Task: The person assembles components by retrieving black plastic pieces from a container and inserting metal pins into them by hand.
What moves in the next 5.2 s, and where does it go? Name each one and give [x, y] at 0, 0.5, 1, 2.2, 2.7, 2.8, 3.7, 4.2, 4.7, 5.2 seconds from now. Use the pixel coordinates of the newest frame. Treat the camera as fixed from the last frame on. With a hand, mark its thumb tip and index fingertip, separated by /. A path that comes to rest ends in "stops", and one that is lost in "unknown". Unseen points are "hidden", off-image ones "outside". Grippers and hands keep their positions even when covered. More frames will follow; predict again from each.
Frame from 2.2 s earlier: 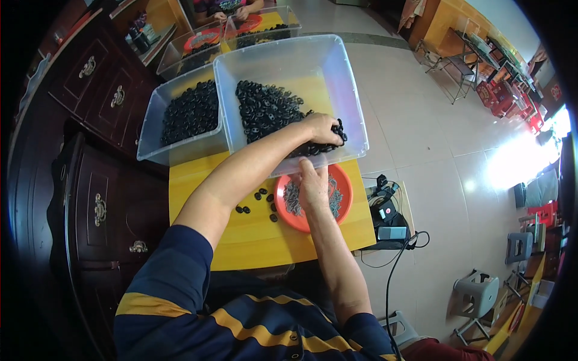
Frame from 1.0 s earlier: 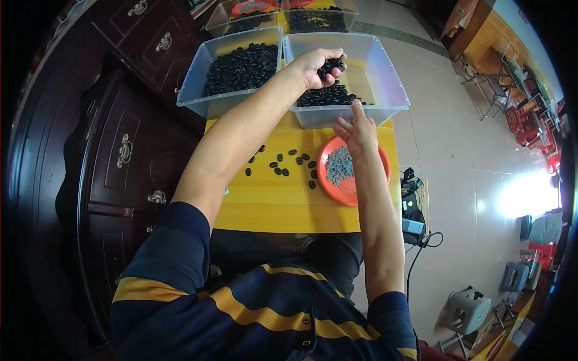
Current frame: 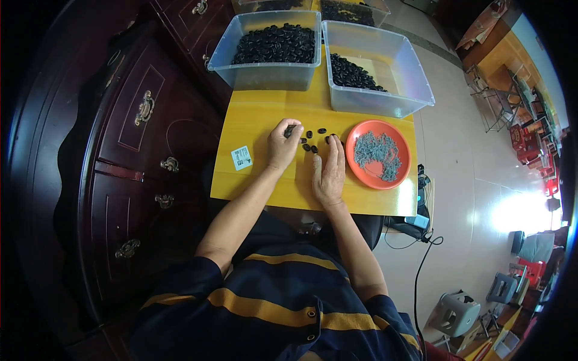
handful of black plastic pieces: [290, 131] [304, 155] [301, 153] [306, 143] stops
black oval plastic piece: hidden hidden [290, 174] [291, 172] [287, 171] [287, 170] [326, 177] stops
left hand: [301, 126]/[300, 126] [302, 137]/[302, 132] [289, 121]/[294, 117] [287, 174]/[287, 167] [286, 172]/[282, 169] [286, 171]/[282, 169] [334, 166]/[333, 164] [375, 172]/[373, 172] [373, 168]/[372, 166] [334, 153]/[338, 151]
right hand: [318, 158]/[334, 137] [325, 158]/[336, 138] [314, 140]/[323, 124] [343, 167]/[334, 161] [335, 165]/[329, 161] [333, 166]/[328, 162] [330, 178]/[331, 176] [320, 190]/[322, 185] [322, 188]/[323, 183] [329, 180]/[329, 178]

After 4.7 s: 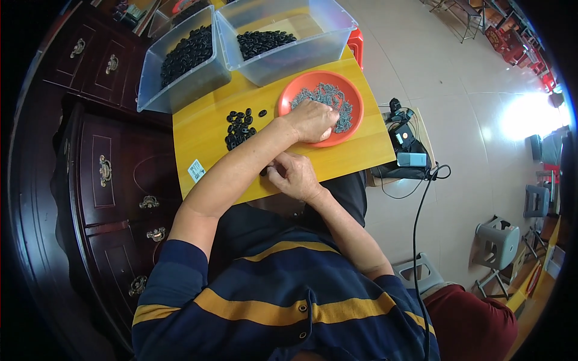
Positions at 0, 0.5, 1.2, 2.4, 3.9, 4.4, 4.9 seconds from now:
black oval plastic piece: [264, 171] [264, 171] [264, 171] hidden [266, 171] [264, 165] [256, 159]
small metal pin: hidden [270, 127] [262, 167] [269, 161] hidden hidden hidden
left hand: [327, 126]/[325, 123] [264, 131]/[266, 128] [260, 169]/[256, 160] [266, 162]/[263, 153] [269, 175]/[265, 165] [265, 167]/[261, 162] [255, 161]/[257, 155]
right hand: [274, 170]/[273, 164] [280, 159]/[279, 157] [280, 161]/[279, 157] [279, 161]/[275, 157] [283, 154]/[282, 149] stops

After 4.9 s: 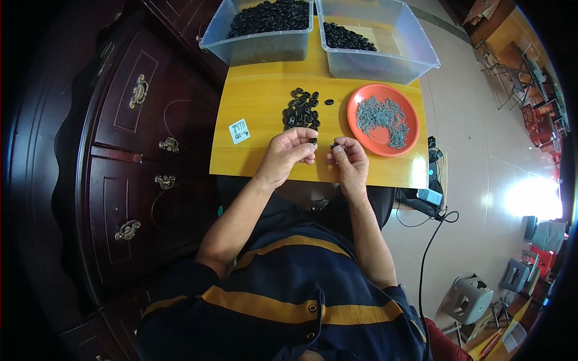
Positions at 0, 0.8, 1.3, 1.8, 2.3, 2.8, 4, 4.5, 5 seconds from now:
black oval plastic piece: [335, 144] [331, 147] [329, 148] [322, 149] [329, 149] [326, 148] [327, 144] stops
black oval plastic piece: [312, 141] [317, 145] [320, 147] [319, 148] [326, 149] [324, 147] [326, 144] stops
left hand: [312, 142]/[315, 137] [318, 151]/[318, 139] [320, 153]/[323, 141] [318, 154]/[324, 144] [325, 154]/[332, 144] [322, 151]/[329, 144] [330, 151]/[333, 131] [327, 148]/[329, 136] [328, 147]/[329, 136]
right hand: [336, 147]/[335, 141] [333, 150]/[332, 143] [331, 151]/[330, 145] stops

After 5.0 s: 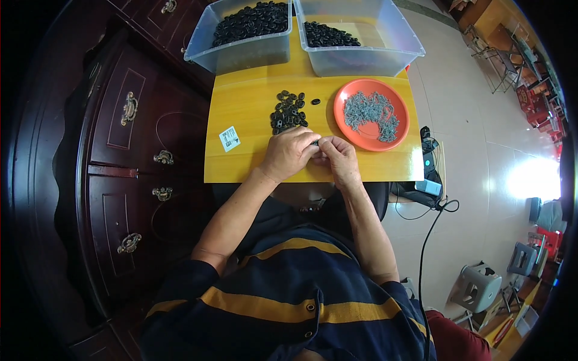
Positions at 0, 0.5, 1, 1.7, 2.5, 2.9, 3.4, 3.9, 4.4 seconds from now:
black oval plastic piece: hidden hidden [287, 158] [288, 155] [312, 149] [304, 156] [299, 154] [299, 154] [309, 148]
left hand: [317, 147]/[317, 136] [316, 147]/[318, 135] [268, 85]/[272, 74] [290, 158]/[287, 153] [318, 131]/[315, 133] [358, 132]/[356, 128] [357, 131]/[355, 127] [361, 124]/[362, 120] [317, 124]/[322, 123]
right hand: [322, 139]/[317, 145] [320, 138]/[316, 145] [316, 144]/[313, 149] [315, 146]/[313, 150] [313, 151]/[313, 148] [308, 158]/[305, 153] [302, 160]/[303, 155] [303, 159]/[305, 154] [310, 153]/[312, 149]

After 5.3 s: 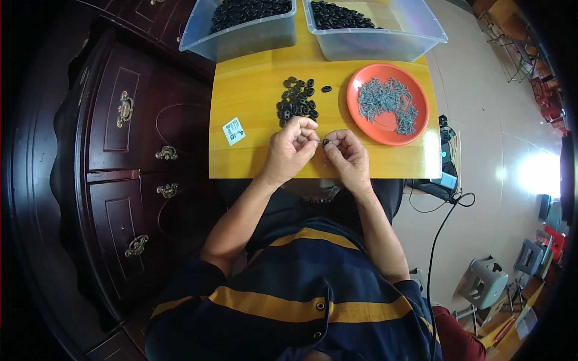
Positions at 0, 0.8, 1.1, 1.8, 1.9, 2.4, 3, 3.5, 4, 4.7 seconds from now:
black oval plastic piece: [325, 143] [321, 141] [324, 141] [329, 139] [329, 138] [330, 137] [333, 134] [336, 133] [335, 134] [332, 133]
black oval plastic piece: hidden hidden hidden [305, 139] [305, 140] [314, 132] [323, 134] [324, 136] [326, 131] [322, 130]
left hand: [315, 142]/[314, 127] [315, 140]/[316, 127] [318, 140]/[320, 129] [310, 143]/[307, 134] [313, 141]/[308, 133] [314, 136]/[311, 130] [319, 133]/[318, 133] [324, 137]/[325, 132] [325, 135]/[325, 127] [319, 136]/[324, 122]
right hand: [327, 146]/[326, 140] [323, 146]/[323, 140] [324, 146]/[326, 143] [330, 141]/[331, 137] [331, 141]/[331, 137] [331, 140]/[332, 134] [335, 137]/[336, 132] [338, 134]/[340, 129] [338, 136]/[338, 130] [334, 135]/[333, 130]

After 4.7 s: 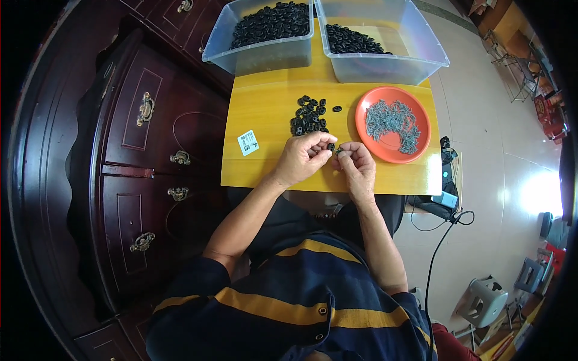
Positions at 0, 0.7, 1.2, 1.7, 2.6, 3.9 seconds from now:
left hand: [328, 152]/[333, 140] [328, 151]/[331, 140] [332, 155]/[337, 146] [331, 155]/[338, 147] [340, 152]/[341, 133] [335, 154]/[338, 143]

